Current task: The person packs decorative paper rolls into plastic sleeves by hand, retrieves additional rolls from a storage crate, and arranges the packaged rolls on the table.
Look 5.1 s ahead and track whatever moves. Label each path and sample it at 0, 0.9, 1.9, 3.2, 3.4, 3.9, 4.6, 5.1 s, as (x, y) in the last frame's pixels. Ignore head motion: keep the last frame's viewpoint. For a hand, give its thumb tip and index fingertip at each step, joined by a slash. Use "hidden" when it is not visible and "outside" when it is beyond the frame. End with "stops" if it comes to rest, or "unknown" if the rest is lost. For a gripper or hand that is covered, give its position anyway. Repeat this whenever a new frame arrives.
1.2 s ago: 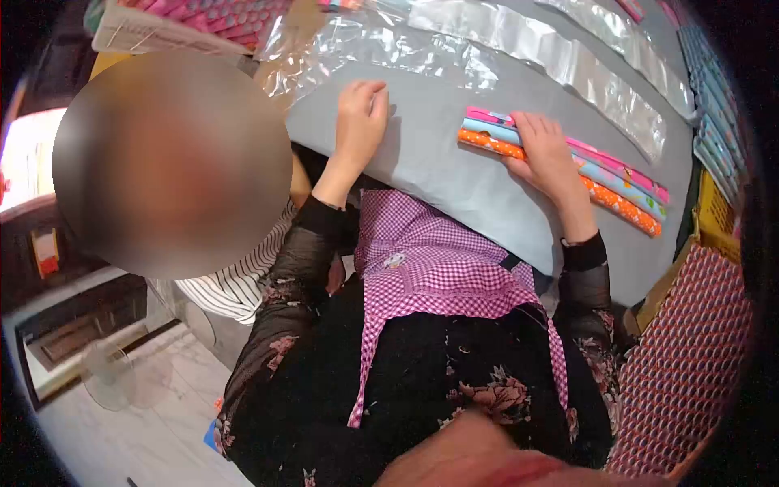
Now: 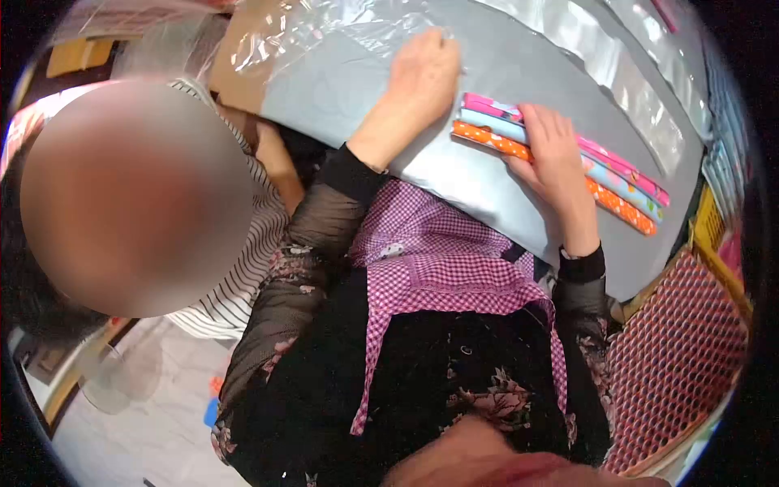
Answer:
bunch of three patterned paper rolls: (566, 156) (583, 174) (580, 171) (578, 165) (579, 164) (578, 162) (583, 154) (582, 162)
clear plastic sleeve: (341, 24) (419, 26) (397, 18) (361, 23) (365, 25) (355, 26) (374, 30) (372, 36)
left hand: (464, 73)/(450, 59) (500, 106)/(497, 96) (495, 83)/(490, 82) (448, 79)/(441, 75) (448, 87)/(443, 81) (445, 92)/(450, 74) (454, 103)/(451, 101) (471, 104)/(467, 99)
right hand: (514, 154)/(522, 106) (511, 159)/(527, 99) (516, 160)/(519, 109) (519, 152)/(522, 96) (518, 151)/(522, 97) (518, 141)/(521, 90) (522, 127)/(529, 82) (518, 134)/(522, 90)

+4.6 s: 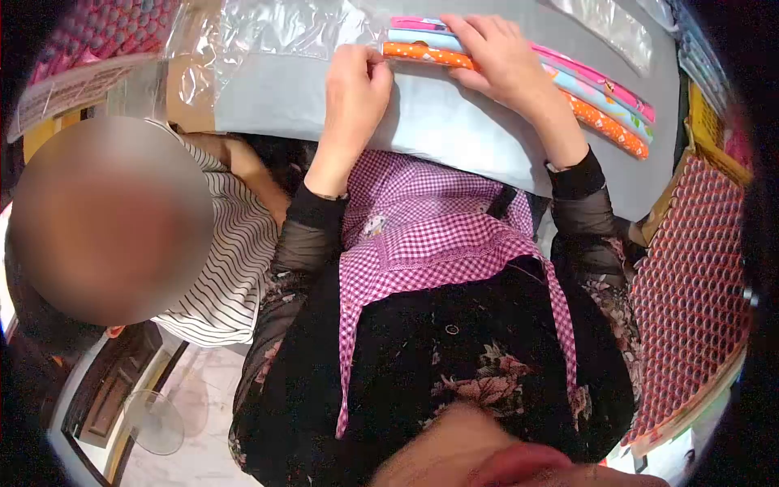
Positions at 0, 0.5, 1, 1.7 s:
left hand: (381, 63)/(377, 63) (394, 58)/(389, 55) (410, 77)/(405, 59) (399, 69)/(407, 7)

